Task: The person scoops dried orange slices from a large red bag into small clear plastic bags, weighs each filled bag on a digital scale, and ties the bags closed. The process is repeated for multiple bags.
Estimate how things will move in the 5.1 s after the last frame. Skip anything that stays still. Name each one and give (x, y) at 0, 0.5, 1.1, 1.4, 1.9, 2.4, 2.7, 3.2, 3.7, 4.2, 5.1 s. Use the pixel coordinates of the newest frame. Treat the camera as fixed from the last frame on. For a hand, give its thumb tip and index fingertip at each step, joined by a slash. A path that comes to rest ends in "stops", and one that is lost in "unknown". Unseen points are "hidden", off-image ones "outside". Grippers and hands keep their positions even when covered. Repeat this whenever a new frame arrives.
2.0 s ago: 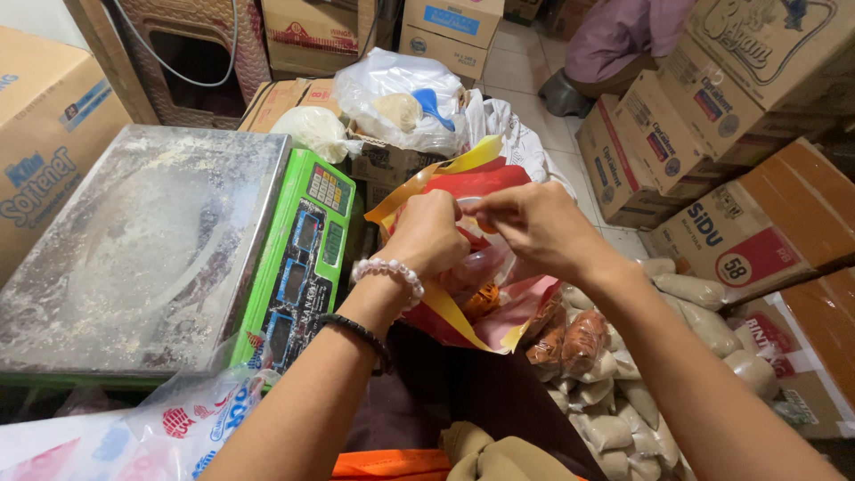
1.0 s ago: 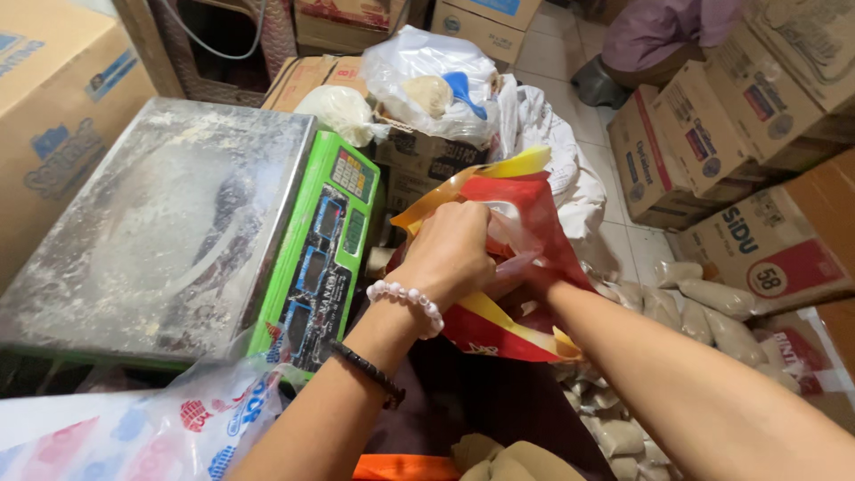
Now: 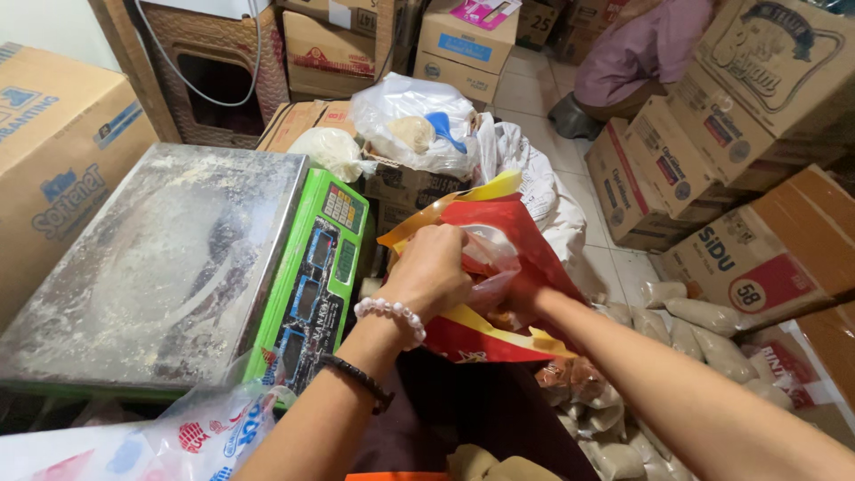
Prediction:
large red and yellow snack bag: (492, 274) (489, 276) (489, 276) (489, 276) (489, 276) (489, 276) (489, 276) (489, 276) (479, 290) (488, 284) (490, 289)
small clear bag of orange slices: (488, 267) (482, 275) (473, 287) (475, 289) (478, 289) (487, 274) (481, 275) (480, 281) (477, 278) (485, 265) (482, 263)
handful of dried orange slices: hidden (537, 194) (501, 235) (486, 241) (471, 269) hidden hidden hidden hidden hidden hidden
left hand: (467, 277)/(457, 260) (459, 269)/(460, 237) (454, 264)/(461, 232) (456, 264)/(460, 235) (458, 268)/(459, 239) (459, 240)/(463, 225) (450, 252)/(445, 246) (452, 244)/(451, 234) (491, 258)/(451, 241) (493, 286)/(461, 249) (469, 272)/(469, 231)
right hand: (468, 291)/(464, 289) (545, 219)/(541, 202) (500, 258)/(482, 230) (496, 258)/(493, 224) (490, 265)/(488, 234) (514, 229)/(519, 235) (509, 239)/(517, 239) (536, 230)/(533, 242) (490, 273)/(495, 267) (458, 315)/(451, 318) (473, 307)/(479, 314)

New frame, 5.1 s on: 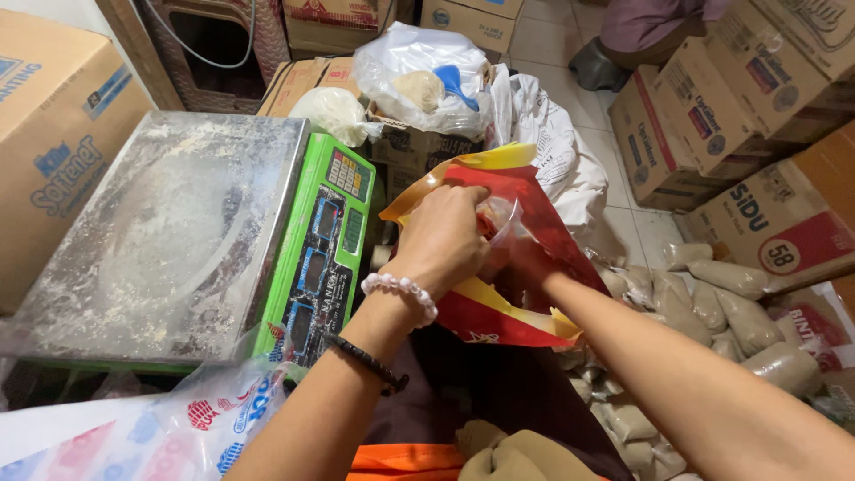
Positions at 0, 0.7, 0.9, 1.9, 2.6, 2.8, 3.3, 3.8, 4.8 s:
small clear bag of orange slices: (497, 224) (496, 244) (496, 252) (500, 244) (508, 246) (505, 239) (498, 159) (367, 62) (215, 177)
handful of dried orange slices: hidden (530, 164) (507, 185) hidden hidden hidden hidden hidden hidden
left hand: (483, 235)/(484, 192) (480, 218)/(484, 184) (480, 213)/(477, 191) (480, 221)/(485, 189) (490, 236)/(474, 214) (484, 214)/(469, 205) (467, 46)/(477, 32) unknown
right hand: (487, 269)/(493, 276) (535, 169)/(529, 163) (495, 194)/(501, 173) (504, 211)/(528, 195) (516, 205)/(534, 212) (523, 198)/(539, 215) (603, 27)/(624, 60) outside (253, 195)/(262, 204)

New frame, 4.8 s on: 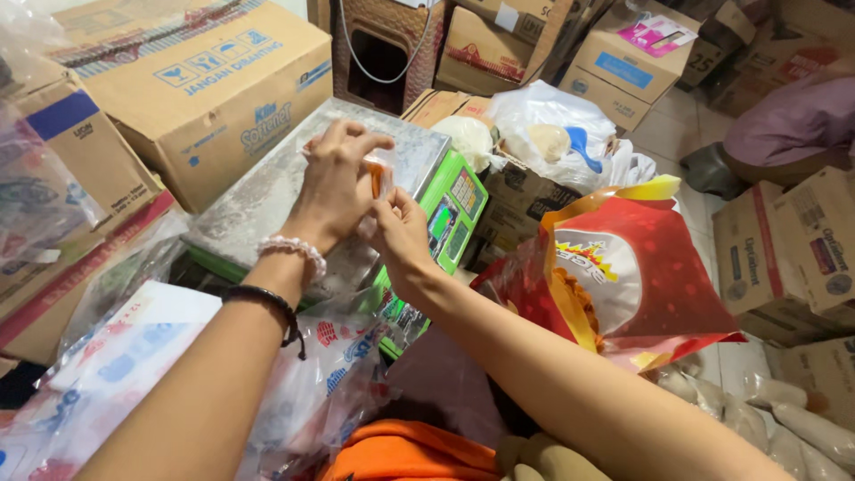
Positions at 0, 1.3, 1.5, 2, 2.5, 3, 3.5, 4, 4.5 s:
large red and yellow snack bag: (612, 278) (612, 278) (612, 278) (612, 278) (612, 278) (600, 299) (613, 306) (585, 303) (584, 304)
small clear bag of orange slices: (367, 176) (336, 184) stops
printed pack of plastic bags: (174, 394) (179, 394) (160, 422) (212, 399) (212, 399) (212, 399) (212, 399) hidden hidden
left hand: (372, 168)/(386, 143) (337, 347)/(328, 343) (301, 399)/(293, 403) (343, 294)/(337, 286) (487, 246)/(487, 237) (572, 249)/(567, 247) (576, 263)/(570, 262) (558, 271)/(556, 255) (566, 265)/(567, 256)
right hand: (373, 200)/(378, 209) (413, 242)/(418, 237) (403, 242)/(407, 239) (414, 224)/(414, 218) (505, 196)/(499, 193) (593, 235)/(588, 245) (533, 308)/(533, 285) (498, 312)/(501, 291) (495, 301)/(502, 284)

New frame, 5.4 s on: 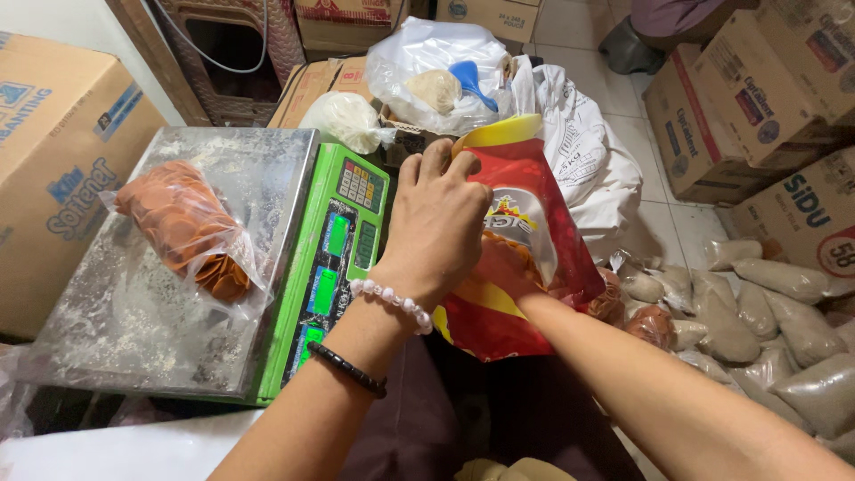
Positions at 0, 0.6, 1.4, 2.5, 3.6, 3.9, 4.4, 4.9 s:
large red and yellow snack bag: (514, 240) (517, 237) (520, 252) (523, 262) (463, 278) stops
small clear bag of orange slices: (187, 230) (187, 230) (187, 230) (187, 230) (187, 230) (187, 230) (180, 214) (174, 210)
handful of dried orange slices: hidden hidden hidden (499, 219) (461, 168) (324, 220) (273, 267) (250, 239)
left hand: (472, 228)/(474, 212) (472, 235)/(476, 212) (460, 221)/(467, 209) (467, 225)/(476, 204) (365, 179)/(390, 152) (243, 220)/(229, 195) (235, 275)/(213, 266) (236, 271)/(225, 276)
right hand: (461, 248)/(471, 245) (461, 259)/(471, 245) (464, 270)/(466, 252) (497, 231)/(495, 220) (477, 186)/(455, 165) (335, 238)/(336, 220) (270, 276)/(279, 270) (241, 244)/(246, 238)

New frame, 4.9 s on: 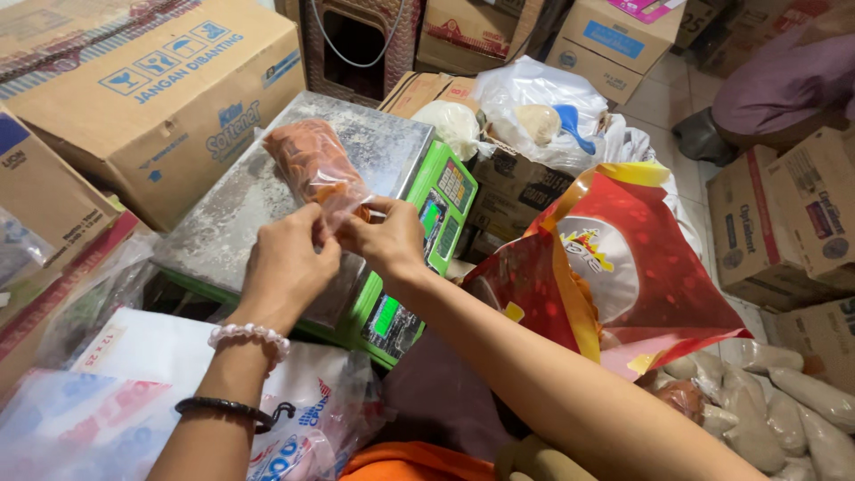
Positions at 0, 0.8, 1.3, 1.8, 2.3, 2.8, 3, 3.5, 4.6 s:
single dried orange slice: hidden hidden hidden (397, 211) (410, 208) (615, 200) (627, 249) hidden hidden
left hand: (332, 237)/(320, 239) (339, 224)/(331, 225) (350, 234)/(332, 235) (346, 247)/(327, 240) (355, 246)/(338, 239) (370, 242)/(362, 238) (397, 238)/(391, 231) (342, 212)/(361, 188) (319, 243)/(320, 195)
right hand: (340, 216)/(343, 212) (346, 208)/(341, 203) (363, 216)/(364, 210) (412, 204)/(406, 195) (426, 201)/(421, 189) (635, 189)/(629, 175) (646, 235)/(638, 231) (480, 210)/(472, 197) (345, 220)/(347, 210)

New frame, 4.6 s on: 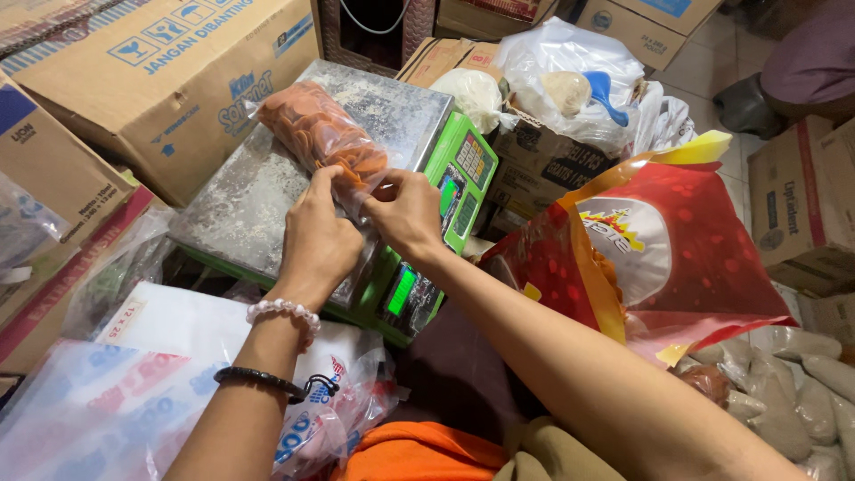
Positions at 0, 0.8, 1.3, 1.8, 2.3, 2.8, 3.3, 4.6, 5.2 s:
large red and yellow snack bag: (641, 254) (641, 254) (641, 254) (641, 254) (664, 264) (663, 255) stops
small clear bag of orange slices: (321, 136) (321, 132) (320, 129) (331, 144) (331, 144) (331, 144) (331, 144) (336, 130) (328, 98)
handful of dried orange slices: hidden (398, 199) (438, 181) (630, 147) (653, 230) hidden hidden hidden hidden
left hand: (336, 217)/(337, 168) (340, 201)/(354, 158) (359, 188)/(382, 149) (448, 179)/(485, 143) (560, 210)/(595, 185) (502, 193)/(531, 168) (440, 210)/(441, 197) (282, 87)/(277, 88) outside/(221, 0)
right hand: (362, 194)/(364, 184) (410, 205)/(408, 198) (455, 189)/(446, 180) (656, 169)/(637, 152) (662, 242)/(666, 224) (641, 244)/(646, 245) (528, 184)/(536, 179) (384, 81)/(389, 95) outside

